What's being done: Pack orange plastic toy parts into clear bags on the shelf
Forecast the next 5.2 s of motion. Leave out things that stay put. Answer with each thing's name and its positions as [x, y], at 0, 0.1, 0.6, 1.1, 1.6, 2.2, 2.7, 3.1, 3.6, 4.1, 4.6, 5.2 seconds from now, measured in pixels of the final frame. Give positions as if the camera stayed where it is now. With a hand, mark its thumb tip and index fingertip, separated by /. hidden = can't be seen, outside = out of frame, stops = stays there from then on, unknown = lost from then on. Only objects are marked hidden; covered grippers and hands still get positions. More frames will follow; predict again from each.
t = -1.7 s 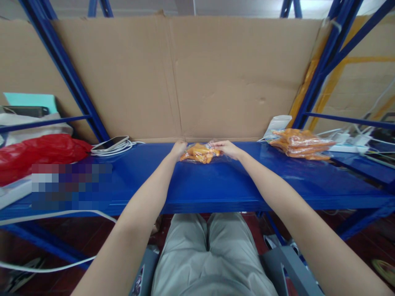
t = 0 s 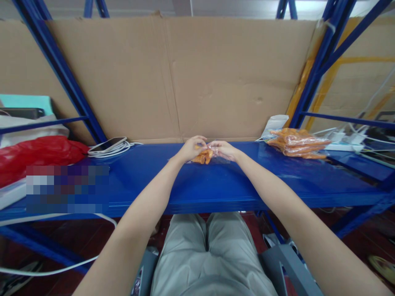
clear bag of orange toy parts with colorful header: [202, 156] [202, 156] [201, 156] [197, 154] [199, 156] [203, 157] [203, 157] [207, 160] [215, 163] [215, 162] [211, 164] [212, 165]
left hand: [205, 148]/[206, 149] [205, 148]/[206, 149] [205, 147]/[206, 148] [180, 148]/[179, 151] [188, 147]/[187, 155] [197, 149]/[194, 145] [195, 151]/[196, 150] [199, 150]/[195, 154] [204, 152]/[201, 158] [198, 149]/[198, 150] [196, 152]/[194, 152] [196, 155]/[194, 151]
right hand: [207, 151]/[207, 148] [208, 151]/[207, 147] [206, 156]/[205, 150] [204, 156]/[207, 153] [213, 149]/[215, 151] [218, 146]/[220, 148] [220, 148]/[221, 149] [227, 142]/[227, 143] [220, 147]/[222, 149] [224, 145]/[220, 144] [221, 146]/[217, 145] [220, 150]/[219, 147]

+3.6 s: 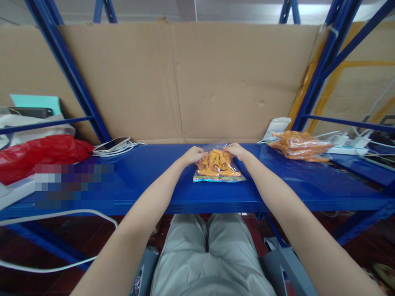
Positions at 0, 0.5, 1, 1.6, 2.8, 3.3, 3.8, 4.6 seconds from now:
left hand: [206, 153]/[203, 159] [200, 150]/[200, 151] [198, 153]/[196, 153] [198, 155]/[197, 152] [199, 146]/[205, 146] [203, 152]/[210, 156] [203, 153]/[209, 156] [207, 154]/[213, 154]
right hand: [222, 148]/[224, 150] [225, 147]/[222, 145] [223, 147]/[219, 146] [222, 152]/[221, 148] [227, 155]/[227, 150] [231, 154]/[228, 152] [228, 150]/[226, 153] [225, 153]/[220, 155]

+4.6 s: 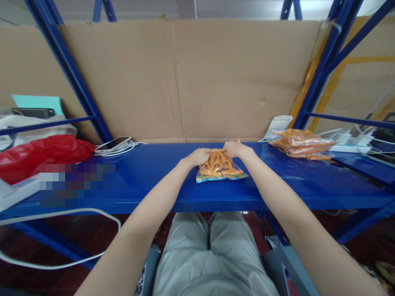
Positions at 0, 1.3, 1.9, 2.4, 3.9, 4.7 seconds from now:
clear bag of orange toy parts with colorful header: [218, 165] [219, 165] [221, 166] [220, 166] [217, 173] [214, 169]
left hand: [208, 153]/[214, 152] [210, 148]/[213, 145] [214, 151]/[217, 151] [213, 151]/[211, 149] [214, 150]/[218, 156] [204, 143]/[206, 152]
right hand: [226, 152]/[221, 153] [233, 158]/[230, 162] [220, 140]/[217, 139] [219, 150]/[219, 147] [215, 157]/[214, 162] [214, 154]/[211, 158]

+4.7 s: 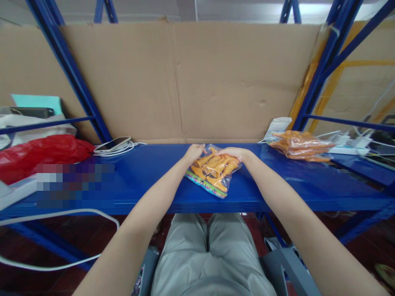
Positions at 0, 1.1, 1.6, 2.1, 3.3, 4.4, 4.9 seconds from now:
clear bag of orange toy parts with colorful header: [213, 170] hidden hidden [296, 133] [299, 132] stops
left hand: [204, 144]/[206, 153] [187, 145]/[190, 149] [190, 147]/[193, 151] [191, 148]/[194, 152] unknown

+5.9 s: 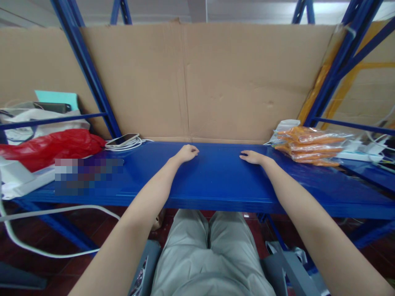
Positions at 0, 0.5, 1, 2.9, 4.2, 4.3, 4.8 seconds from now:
clear bag of orange toy parts with colorful header: [308, 135] [308, 135] hidden hidden [218, 151] stops
left hand: [195, 153]/[199, 154] [195, 152]/[199, 153] [196, 150]/[199, 153] [195, 152]/[199, 154] [200, 151]/[202, 150] [205, 153]/[206, 150] [210, 154]/[210, 155]

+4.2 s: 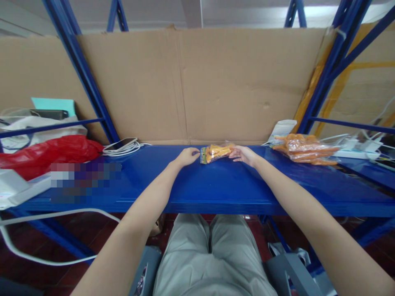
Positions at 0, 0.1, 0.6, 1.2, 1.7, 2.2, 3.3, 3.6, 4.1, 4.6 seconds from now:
left hand: [199, 154]/[201, 153] [203, 156]/[205, 153] [209, 156]/[209, 158] [205, 155]/[205, 158] [205, 158]/[209, 157] [205, 158]/[209, 157] [209, 156]/[210, 158] [212, 157]/[212, 159] [202, 156]/[201, 151] [205, 159]/[201, 154]
right hand: [232, 147]/[230, 151] [232, 147]/[232, 154] [231, 153]/[229, 150] [228, 151]/[229, 148] [233, 152]/[229, 150] [240, 149]/[237, 150] [244, 147]/[240, 149] [237, 148]/[235, 151] [236, 153]/[233, 156] [230, 153]/[231, 154]

